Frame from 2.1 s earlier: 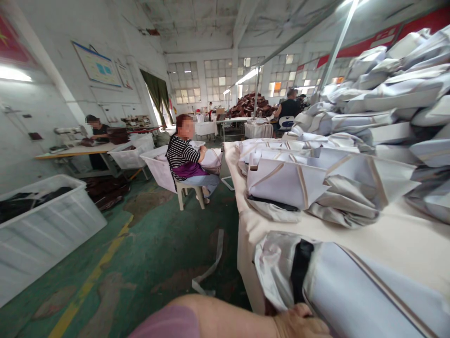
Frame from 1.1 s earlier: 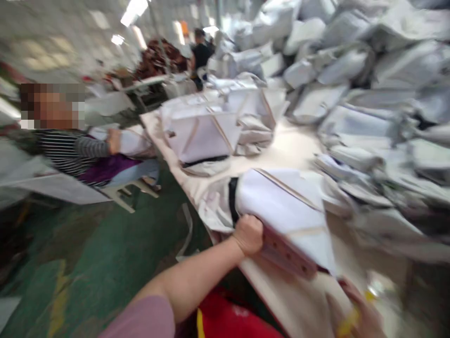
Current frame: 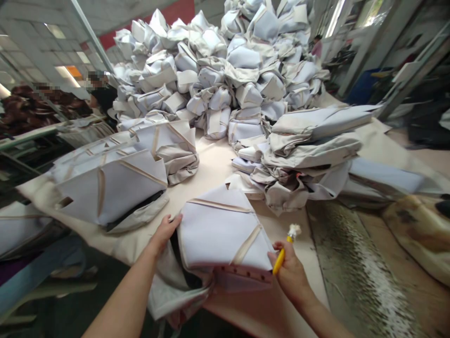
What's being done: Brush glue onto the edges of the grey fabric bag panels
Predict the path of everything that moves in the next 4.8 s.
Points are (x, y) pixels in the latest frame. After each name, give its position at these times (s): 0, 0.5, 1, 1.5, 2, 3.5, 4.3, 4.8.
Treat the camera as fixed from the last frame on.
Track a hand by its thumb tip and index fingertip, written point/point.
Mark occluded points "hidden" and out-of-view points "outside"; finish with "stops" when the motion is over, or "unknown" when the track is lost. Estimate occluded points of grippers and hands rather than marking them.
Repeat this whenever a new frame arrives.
yellow-handled glue brush: (283, 253) (313, 290) (348, 317) (359, 326) outside outside (380, 257) (371, 246)
grey fabric bag panel with beige seams: (217, 237) (229, 251) (245, 279) (256, 277) (303, 289) (304, 291) (305, 295) (306, 295)
left hand: (183, 215)/(176, 215) (193, 225)/(189, 227) (224, 225)/(213, 213) (245, 225)/(238, 222) (293, 231)/(281, 222) (300, 234)/(289, 226) stops
right hand: (270, 252)/(273, 247) (300, 290)/(297, 279) (331, 316)/(329, 303) (343, 326)/(340, 311) outside (419, 276)/(409, 281) (363, 248)/(364, 259) (356, 239)/(356, 248)

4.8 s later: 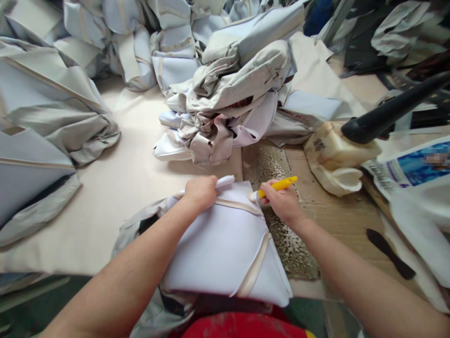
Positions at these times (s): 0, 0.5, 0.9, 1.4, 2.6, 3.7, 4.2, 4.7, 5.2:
yellow-handled glue brush: (274, 188) (299, 221) (302, 222) (299, 231) outside outside (417, 258) (315, 194) (307, 201)
grey fabric bag panel with beige seams: (219, 247) (220, 246) (220, 245) (218, 243) (213, 239) (236, 236) (245, 258) (237, 243) (234, 243)
left hand: (219, 192)/(214, 187) (220, 192)/(214, 187) (220, 193)/(215, 188) (220, 194)/(215, 187) (217, 195)/(211, 180) (247, 337)/(252, 306) (298, 266)/(289, 236) (282, 230)/(274, 209) unknown
right hand: (263, 184)/(264, 192) (282, 210)/(281, 221) (285, 214)/(283, 223) (284, 225)/(284, 236) (326, 317)/(325, 337) outside (392, 235)/(377, 237) (304, 186)/(299, 195) (294, 191)/(295, 203)

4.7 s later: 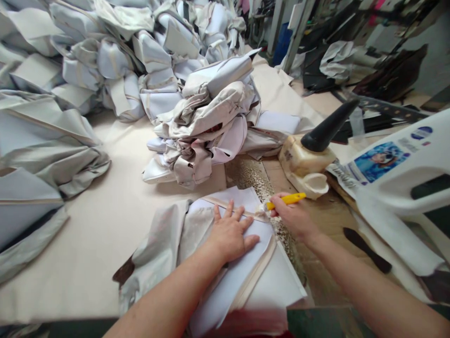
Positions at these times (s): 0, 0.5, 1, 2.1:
yellow-handled glue brush: (283, 202) (278, 209) (278, 212) (313, 253)
right hand: (273, 195)/(272, 204) (266, 201)/(269, 212) (268, 206)/(270, 218) (297, 239)/(302, 255)

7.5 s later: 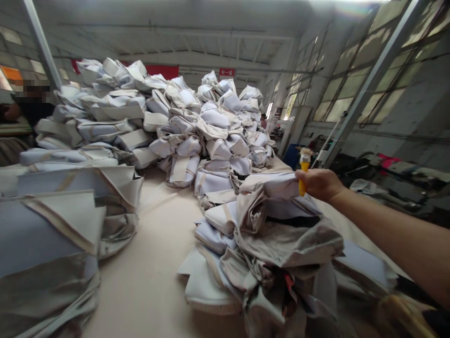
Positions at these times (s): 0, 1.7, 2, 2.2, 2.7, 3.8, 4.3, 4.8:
yellow-handled glue brush: (303, 173) hidden hidden hidden hidden hidden outside outside
grey fabric bag panel with beige seams: (271, 195) hidden hidden hidden hidden outside outside outside

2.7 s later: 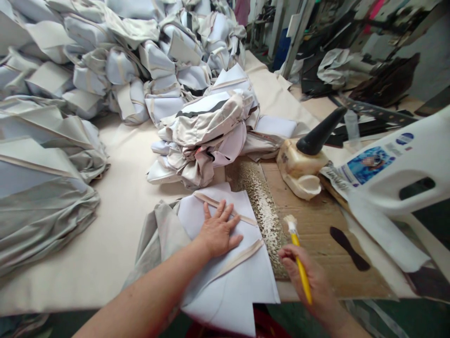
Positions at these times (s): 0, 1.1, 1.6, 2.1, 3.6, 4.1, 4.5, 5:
yellow-handled glue brush: (299, 258) (328, 212) (331, 179) (358, 181) (350, 207) (352, 213) (353, 209) (322, 214)
grey fabric bag panel with beige seams: (217, 258) (213, 251) (214, 246) (214, 246) hidden (213, 252) hidden hidden
left hand: (242, 239)/(240, 217) (250, 232)/(246, 214) stops
right hand: (287, 260)/(282, 249) (337, 198)/(335, 205) (324, 175)/(325, 185) (339, 178)/(338, 181) (334, 204)/(332, 201) (331, 207)/(330, 206) (329, 200)/(330, 197) (303, 210)/(301, 207)

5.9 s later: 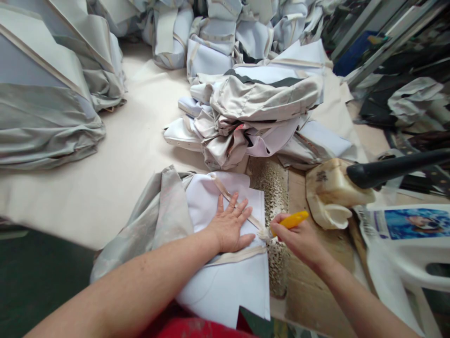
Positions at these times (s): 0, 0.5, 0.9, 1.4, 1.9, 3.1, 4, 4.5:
yellow-handled glue brush: (285, 224) (291, 231) (285, 232) (295, 258) (303, 302) outside outside outside
grey fabric bag panel with beige seams: hidden hidden (209, 242) (208, 239) (207, 235) (215, 248) (215, 268) (231, 292)
right hand: (272, 220)/(272, 227) (275, 227)/(275, 234) (273, 229)/(273, 236) (276, 255)/(277, 265) (278, 284)/(279, 300) outside outside outside

